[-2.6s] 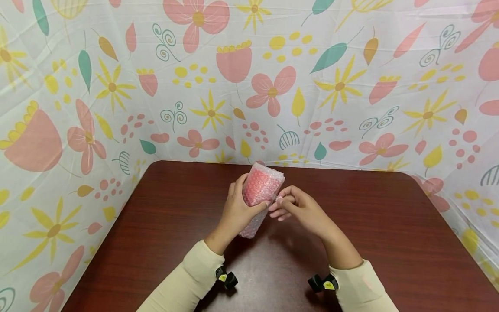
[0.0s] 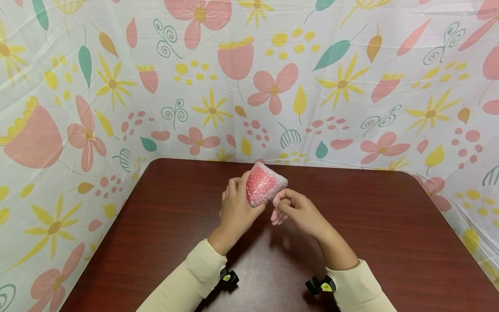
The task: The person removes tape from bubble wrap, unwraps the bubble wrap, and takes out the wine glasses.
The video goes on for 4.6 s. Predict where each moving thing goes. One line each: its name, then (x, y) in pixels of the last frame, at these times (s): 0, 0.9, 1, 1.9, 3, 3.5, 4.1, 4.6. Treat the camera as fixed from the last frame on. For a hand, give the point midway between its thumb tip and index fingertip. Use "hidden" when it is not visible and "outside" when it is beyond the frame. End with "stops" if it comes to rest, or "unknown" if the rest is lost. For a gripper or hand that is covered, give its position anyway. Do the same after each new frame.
red wine glass in bubble wrap: (258, 197) (255, 195) (254, 195) (256, 197) (263, 201) (265, 203) (272, 216) (271, 227)
left hand: (266, 187) (264, 186) (264, 186) (264, 182) (269, 186) (272, 188) (277, 204) (270, 212)
right hand: (283, 204) (286, 200) (287, 199) (287, 195) (290, 191) (290, 193) (288, 196) (275, 206)

